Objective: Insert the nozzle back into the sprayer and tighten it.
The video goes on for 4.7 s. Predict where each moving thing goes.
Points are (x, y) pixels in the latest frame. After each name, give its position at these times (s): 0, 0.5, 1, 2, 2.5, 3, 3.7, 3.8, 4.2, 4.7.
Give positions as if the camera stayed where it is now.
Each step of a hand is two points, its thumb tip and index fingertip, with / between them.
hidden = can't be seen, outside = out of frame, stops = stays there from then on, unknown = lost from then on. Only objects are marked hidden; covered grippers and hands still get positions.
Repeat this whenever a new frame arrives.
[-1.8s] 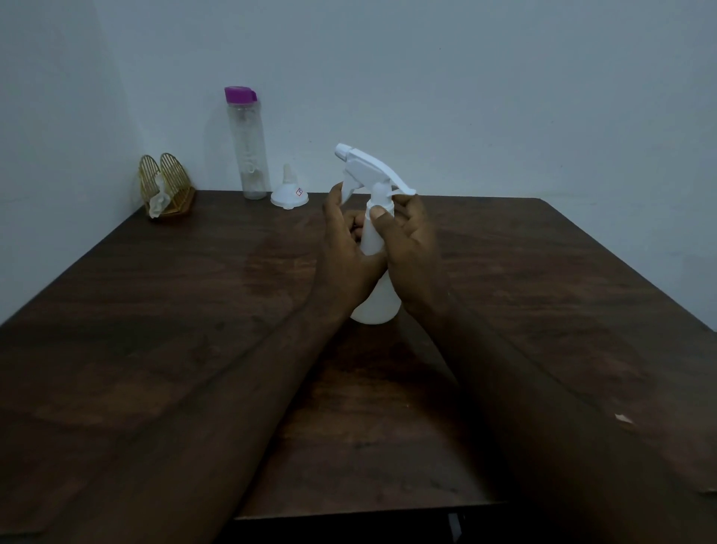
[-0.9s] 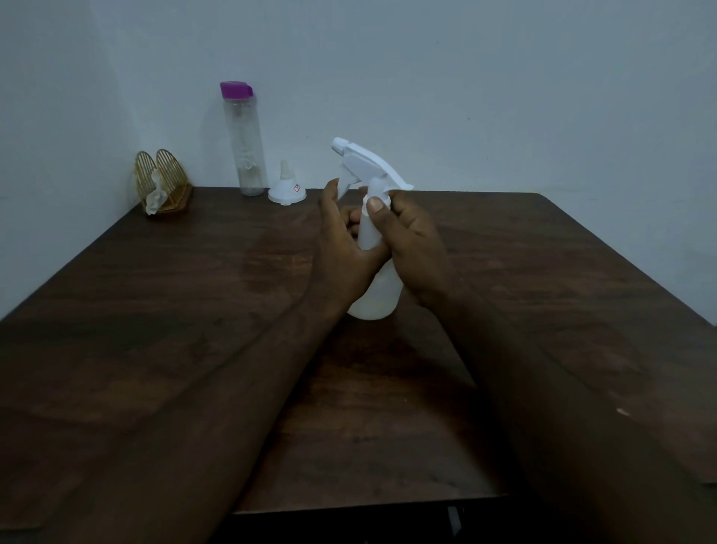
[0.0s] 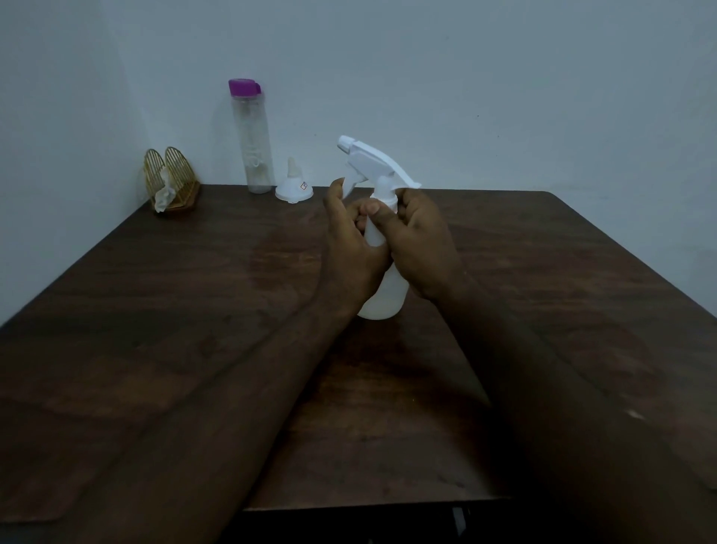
white translucent spray bottle: (379, 237) (379, 235) (362, 232) (339, 225) (337, 225) (337, 226) (343, 231) (343, 231) (349, 234) (341, 234)
left hand: (390, 221)/(337, 181) (401, 229)/(342, 180) (353, 224)/(360, 221) (311, 225)/(326, 222) (320, 218)/(316, 219) (309, 219)/(322, 220) (315, 228)/(331, 228) (313, 228)/(332, 227) (331, 236)/(335, 233) (318, 211)/(333, 236)
right hand: (371, 201)/(369, 204) (390, 202)/(376, 209) (403, 216)/(387, 211) (400, 232)/(384, 228) (396, 236)/(381, 226) (393, 239)/(379, 227) (383, 241)/(375, 223) (382, 241)/(373, 223) (373, 241)/(367, 224) (387, 238)/(371, 235)

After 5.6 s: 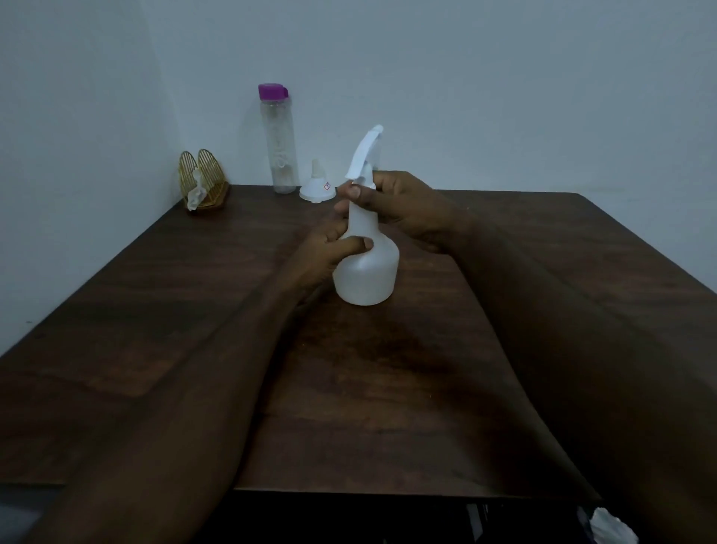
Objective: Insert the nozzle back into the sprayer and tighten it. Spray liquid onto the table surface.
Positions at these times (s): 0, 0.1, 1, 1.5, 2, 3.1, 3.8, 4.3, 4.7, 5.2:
white translucent spray bottle: (364, 232) (365, 232) (366, 235) (405, 288) (416, 321) outside outside outside outside outside
left hand: (376, 241)/(373, 225) (386, 249)/(382, 223) (392, 256)/(361, 224) (407, 336)/(400, 288) (456, 399)/(415, 316) (456, 272)/(448, 272) (458, 276)/(452, 279) (463, 282)/(457, 287) (464, 287)/(454, 288) (463, 286)/(451, 295)
right hand: (349, 188)/(341, 198) (350, 188)/(341, 200) (356, 189)/(358, 201) (402, 249)/(453, 217) (388, 254)/(414, 232) (680, 343)/(637, 310) (685, 393)/(606, 334) (682, 395)/(611, 337) (692, 402)/(630, 333) (704, 439)/(651, 404)

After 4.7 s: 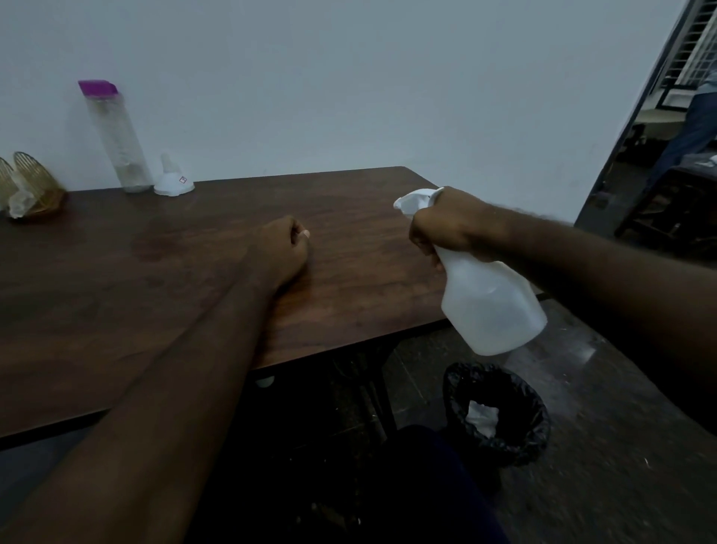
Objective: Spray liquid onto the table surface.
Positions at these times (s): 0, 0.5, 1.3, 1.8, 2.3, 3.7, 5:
white translucent spray bottle: (476, 279) (468, 291) (465, 297) (465, 308) (478, 291) (474, 310) (477, 306)
right hand: (428, 249)/(406, 228) (428, 262)/(412, 259) (423, 261)/(410, 247) (425, 271)/(416, 265) (432, 260)/(407, 234) (423, 271)/(408, 248) (427, 266)/(394, 247)

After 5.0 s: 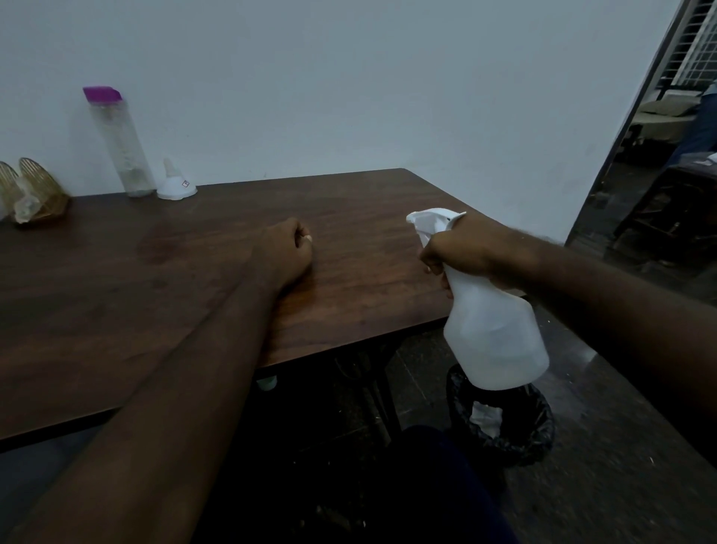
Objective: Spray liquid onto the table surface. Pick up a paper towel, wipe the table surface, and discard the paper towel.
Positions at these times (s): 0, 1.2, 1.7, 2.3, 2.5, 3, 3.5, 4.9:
white translucent spray bottle: (482, 306) (348, 213) (343, 221) (309, 178) (286, 163) (264, 134) (276, 141) (284, 151)
left hand: (307, 234)/(307, 236) (332, 223)/(316, 203) (362, 264)/(348, 215) (337, 233)/(294, 189) (317, 217)/(272, 184) (272, 185)/(250, 173) (282, 179)/(263, 166) (246, 188)/(246, 193)
right hand: (431, 267)/(398, 249) (333, 179)/(321, 163) (319, 203)/(332, 208) (288, 170)/(300, 174) (263, 164)/(280, 170) (249, 128)/(264, 129) (266, 137)/(279, 135) (296, 169)/(312, 179)

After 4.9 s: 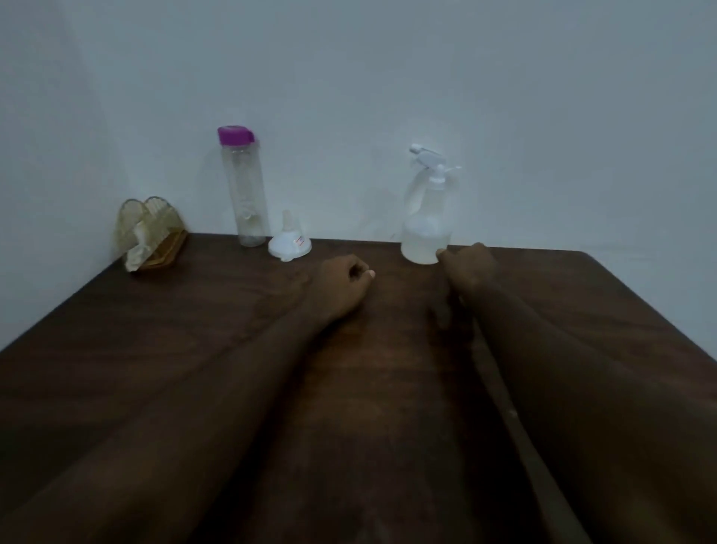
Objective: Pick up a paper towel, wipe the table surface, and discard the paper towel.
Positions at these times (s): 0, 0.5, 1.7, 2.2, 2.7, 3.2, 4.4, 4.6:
white paper towel: (139, 247) (139, 247) (139, 247) (135, 242) (109, 242) (114, 242) (220, 319) (220, 319)
white paper towel: hidden hidden hidden hidden (122, 243) (134, 241) (145, 264) (161, 264)
left hand: (371, 271)/(369, 273) (191, 286)/(194, 298) (99, 275)/(101, 262) (112, 282)/(113, 263) (107, 278)/(104, 261) (103, 254)/(100, 248) (63, 247)/(76, 245) (94, 254)/(109, 247)
right hand: (440, 249)/(458, 260) (209, 301)/(215, 314) (139, 235)/(154, 257) (126, 271)/(127, 251) (119, 228)/(114, 237) (122, 224)/(122, 227) (146, 230)/(185, 248) (123, 245)/(143, 255)

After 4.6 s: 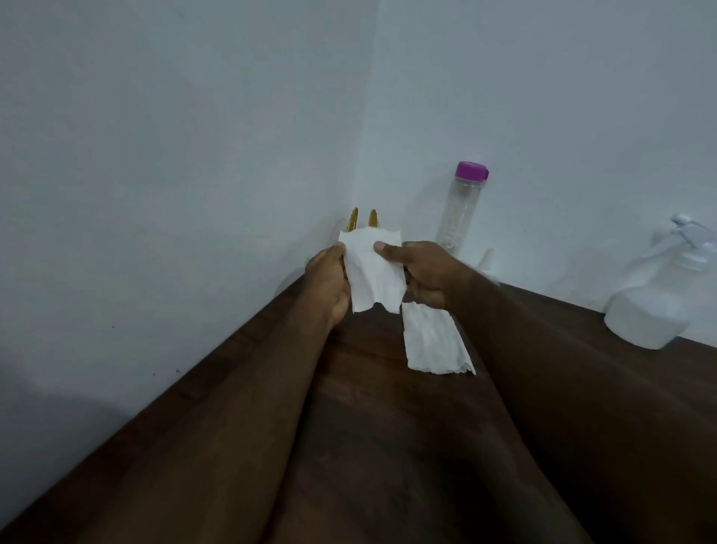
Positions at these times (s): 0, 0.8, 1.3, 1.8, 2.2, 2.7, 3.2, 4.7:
white paper towel: (436, 339) (436, 339) (436, 339) (465, 395) (699, 531) outside outside outside
white paper towel: (373, 269) (368, 218) (358, 248) (358, 248) (358, 248) (358, 248) (358, 248) hidden
left hand: (343, 248)/(355, 245) (347, 255)/(348, 251) (377, 268)/(381, 276) (433, 311)/(421, 310) (658, 438)/(639, 435) outside outside/(707, 477) outside
right hand: (376, 247)/(375, 259) (368, 195)/(375, 199) (408, 271)/(425, 289) (451, 356)/(443, 361) (711, 471)/(667, 468) outside outside outside

